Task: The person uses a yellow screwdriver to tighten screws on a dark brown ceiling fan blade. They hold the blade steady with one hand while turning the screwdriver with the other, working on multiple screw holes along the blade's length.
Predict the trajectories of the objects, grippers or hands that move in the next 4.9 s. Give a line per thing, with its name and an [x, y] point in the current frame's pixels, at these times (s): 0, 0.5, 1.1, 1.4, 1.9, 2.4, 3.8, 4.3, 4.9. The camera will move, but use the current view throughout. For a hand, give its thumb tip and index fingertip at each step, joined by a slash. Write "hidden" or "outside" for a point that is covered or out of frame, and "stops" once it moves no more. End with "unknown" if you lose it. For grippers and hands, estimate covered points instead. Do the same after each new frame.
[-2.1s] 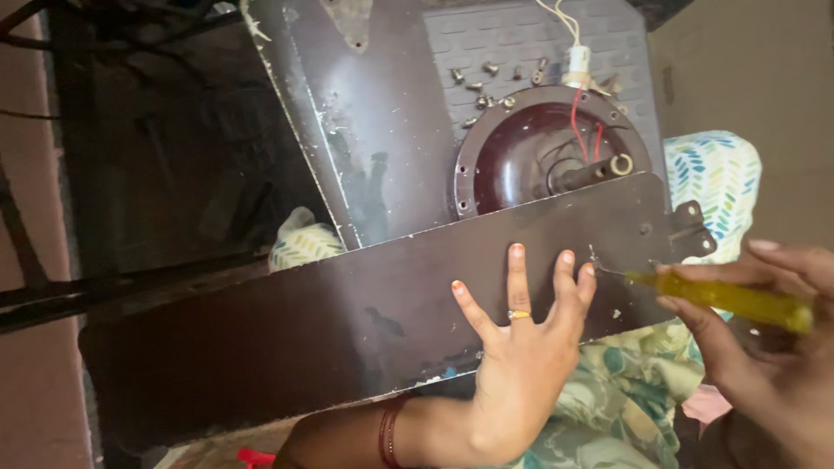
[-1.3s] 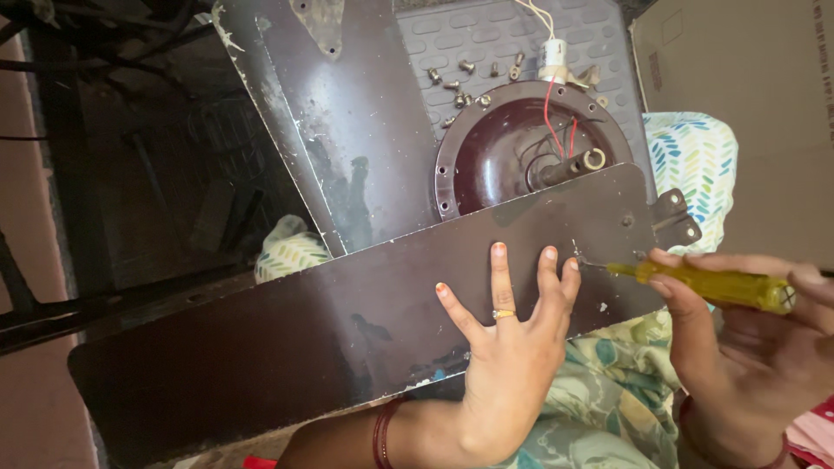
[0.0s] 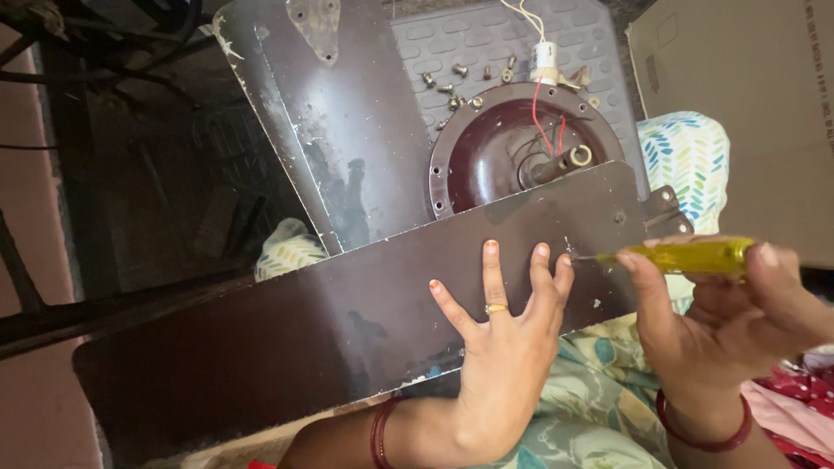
yellow screwdriver: [671, 257] [675, 267] [677, 258] [741, 260] [613, 266] [603, 260] [584, 264] [582, 260] [583, 267]
dark brown ceiling fan blade: [365, 315] [366, 319] [368, 319] [369, 320] [354, 314] [344, 317] [331, 328] [325, 323] [336, 329]
left hand: [533, 318]/[558, 255] [536, 316]/[557, 257] [539, 314]/[557, 255] [537, 317]/[557, 255] [532, 317]/[555, 252] [542, 310]/[554, 255] [539, 312]/[541, 259] [525, 318]/[534, 260] [529, 318]/[534, 262]
right hand: [636, 266]/[763, 262] [655, 270]/[767, 247] [650, 262]/[757, 247] [698, 268]/[760, 239] [594, 265]/[588, 240] [589, 270]/[581, 244] [583, 288]/[566, 254] [577, 276]/[569, 252] [570, 282]/[565, 255]

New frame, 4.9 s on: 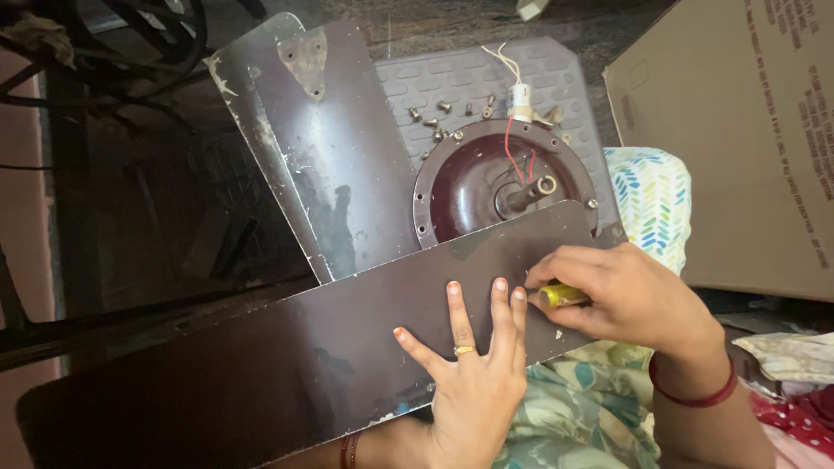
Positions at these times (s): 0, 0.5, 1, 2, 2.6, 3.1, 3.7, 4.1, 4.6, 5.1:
yellow screwdriver: [558, 296] [568, 290] [562, 306] [560, 380] [552, 385] [569, 317] [546, 323] [563, 326] [543, 324] [553, 317]
dark brown ceiling fan blade: [319, 358] [322, 347] [309, 374] [312, 359] [317, 352] [303, 356] [304, 360] stops
left hand: [509, 345]/[511, 290] [508, 343]/[510, 294] [513, 348]/[510, 301] [506, 464]/[500, 457] [499, 348]/[493, 373] [499, 352]/[494, 348] [505, 351]/[499, 349] [503, 351]/[503, 350] [503, 351]/[501, 346] [506, 352]/[509, 349]
right hand: [546, 310]/[540, 284] [547, 308]/[552, 285] [540, 319]/[544, 298] [554, 340]/[542, 330] [526, 341]/[540, 347] [545, 309]/[540, 291] [540, 320]/[528, 301] [540, 323]/[532, 296] [528, 325]/[531, 301] [528, 322]/[538, 300]

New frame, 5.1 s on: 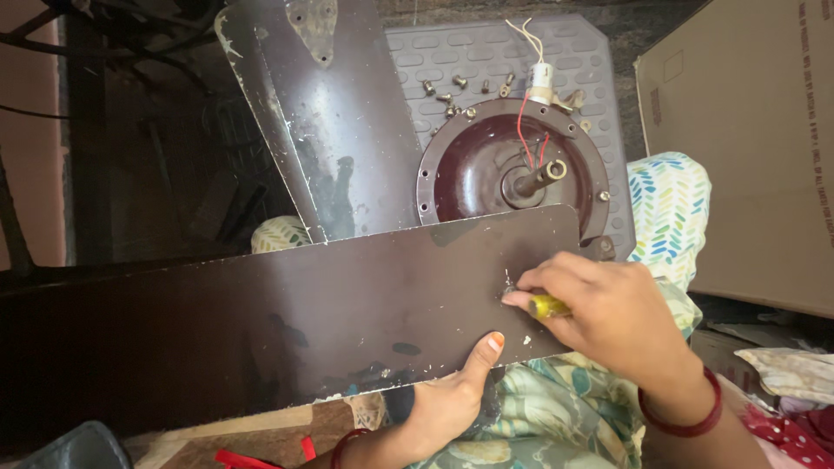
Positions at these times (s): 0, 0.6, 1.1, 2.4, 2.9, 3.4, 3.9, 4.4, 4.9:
yellow screwdriver: [547, 306] [540, 314] [540, 309] [629, 314] [626, 309] [619, 294] [608, 301] stops
right hand: [520, 309]/[533, 288] [533, 321]/[519, 291] [519, 311]/[525, 290] [591, 315]/[591, 294] [583, 309]/[592, 299] [589, 304]/[621, 275] [586, 312]/[625, 284] [600, 317]/[633, 273] [592, 298]/[638, 261]

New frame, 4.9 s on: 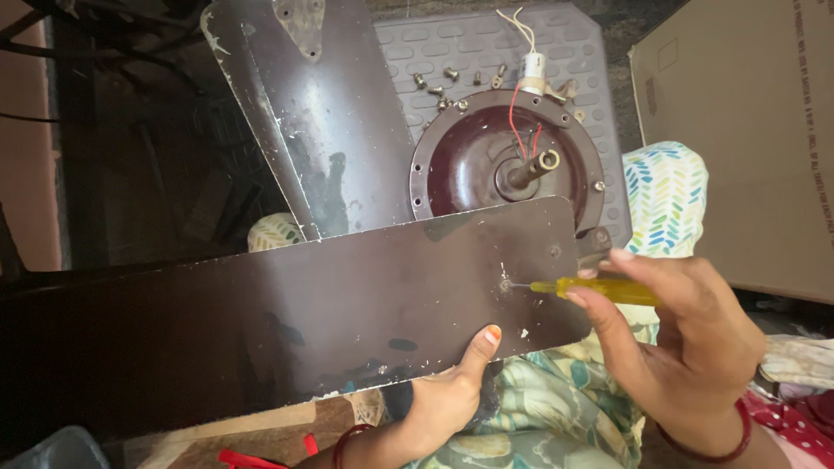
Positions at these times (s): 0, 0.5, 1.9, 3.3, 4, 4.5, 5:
yellow screwdriver: [597, 290] [599, 285] [594, 288] [589, 295] [552, 300] [526, 298] [545, 290]
right hand: [584, 291]/[628, 252] [577, 301]/[637, 244] [588, 306]/[648, 279] [583, 306]/[661, 281] [513, 302]/[524, 275] [522, 316]/[512, 277] [518, 311]/[523, 277]

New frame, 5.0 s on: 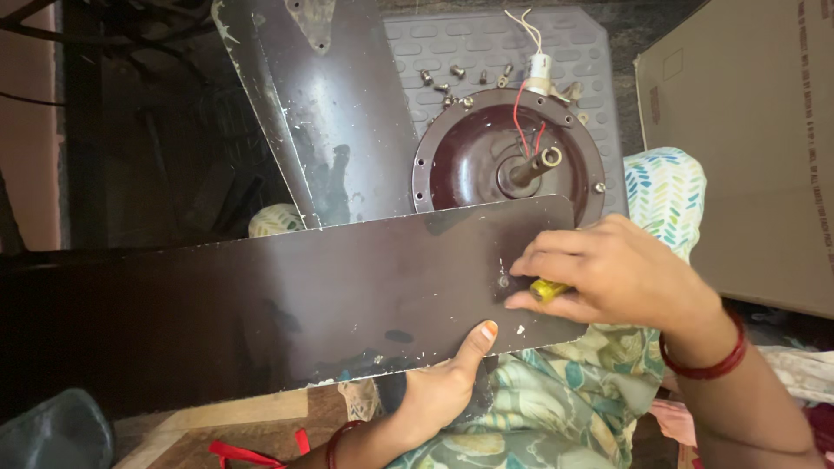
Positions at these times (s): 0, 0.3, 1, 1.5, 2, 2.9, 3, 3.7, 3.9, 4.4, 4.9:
yellow screwdriver: [547, 288] [530, 294] [522, 291] [526, 286] [534, 282] [518, 284] [519, 285] [620, 293] [631, 309] [581, 342] [574, 355]
dark brown ceiling fan blade: [294, 310] [294, 308] [295, 308] [291, 309] [290, 311] [288, 310] [287, 310] [308, 304] [313, 302] [332, 298] [318, 304]
left hand: [488, 325]/[488, 321] [488, 324]/[484, 317] [488, 322]/[475, 308] [488, 326]/[478, 315] [487, 326]/[480, 316] [491, 329]/[486, 322] [490, 328]/[484, 317] [490, 321]/[478, 300] [491, 323]/[478, 299] [499, 324]/[486, 303] [497, 459]/[502, 406]
right hand: [520, 309]/[526, 275] [528, 300]/[515, 274] [523, 299]/[512, 277] [514, 297]/[517, 275] [511, 303]/[530, 275] [502, 290]/[528, 281] [504, 290]/[523, 276] [561, 269]/[623, 271] [574, 286]/[608, 302] [572, 299]/[565, 313] [579, 296]/[586, 316]

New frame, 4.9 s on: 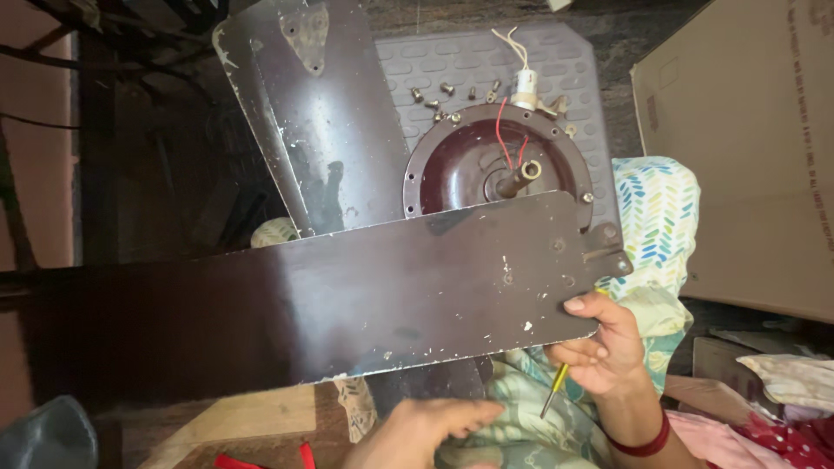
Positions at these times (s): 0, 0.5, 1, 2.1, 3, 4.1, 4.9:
yellow screwdriver: [569, 358] [560, 361] [564, 370] [553, 291] [538, 297] [546, 286] [547, 288]
dark brown ceiling fan blade: [317, 307] [311, 303] [332, 294] [326, 299] [318, 298] [311, 301] [307, 307]
left hand: [491, 461]/[498, 409] [481, 315]/[489, 272] [509, 307]/[510, 276] [496, 315]/[499, 282] [516, 321]/[511, 290] [516, 313]/[512, 287] [519, 315]/[513, 286]
right hand: [575, 300]/[581, 319] [565, 301]/[562, 308] [571, 294]/[551, 298] [516, 288]/[505, 267] [527, 287]/[508, 262] [530, 278]/[522, 263] [525, 277]/[521, 257]

